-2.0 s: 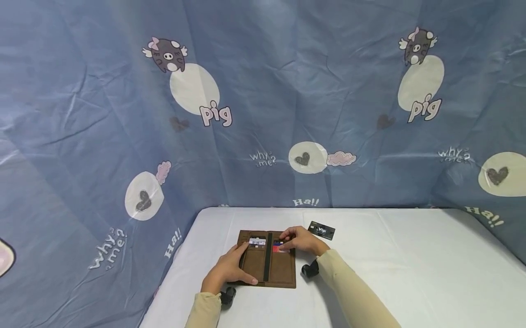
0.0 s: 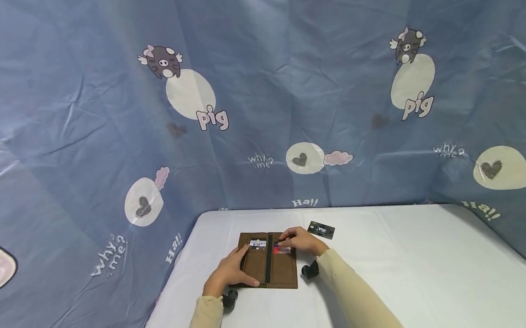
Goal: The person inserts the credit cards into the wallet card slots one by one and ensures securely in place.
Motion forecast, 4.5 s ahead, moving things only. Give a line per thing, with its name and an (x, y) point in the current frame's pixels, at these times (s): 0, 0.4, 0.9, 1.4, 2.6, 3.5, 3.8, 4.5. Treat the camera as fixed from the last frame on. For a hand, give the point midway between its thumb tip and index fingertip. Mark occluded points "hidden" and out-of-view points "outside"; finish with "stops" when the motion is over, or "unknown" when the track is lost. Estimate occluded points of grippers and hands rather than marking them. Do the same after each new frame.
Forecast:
black VIP credit card: (321, 231) (321, 231) (320, 231) (320, 232) (319, 230) (317, 225) (303, 225) (285, 225)
right hand: (274, 244) (276, 243) (288, 227) (301, 224) (313, 228) (311, 226) (296, 222) (280, 218)

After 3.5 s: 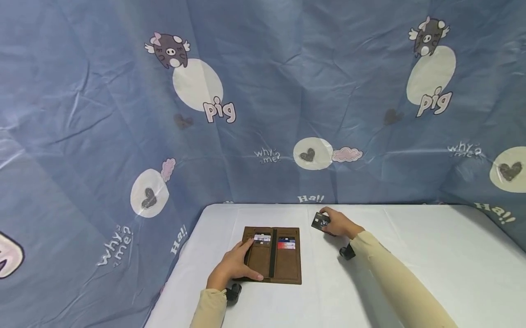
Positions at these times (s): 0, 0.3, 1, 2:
black VIP credit card: (323, 222) (308, 222) (290, 221) (289, 232)
right hand: (316, 222) (302, 218) (285, 214) (284, 230)

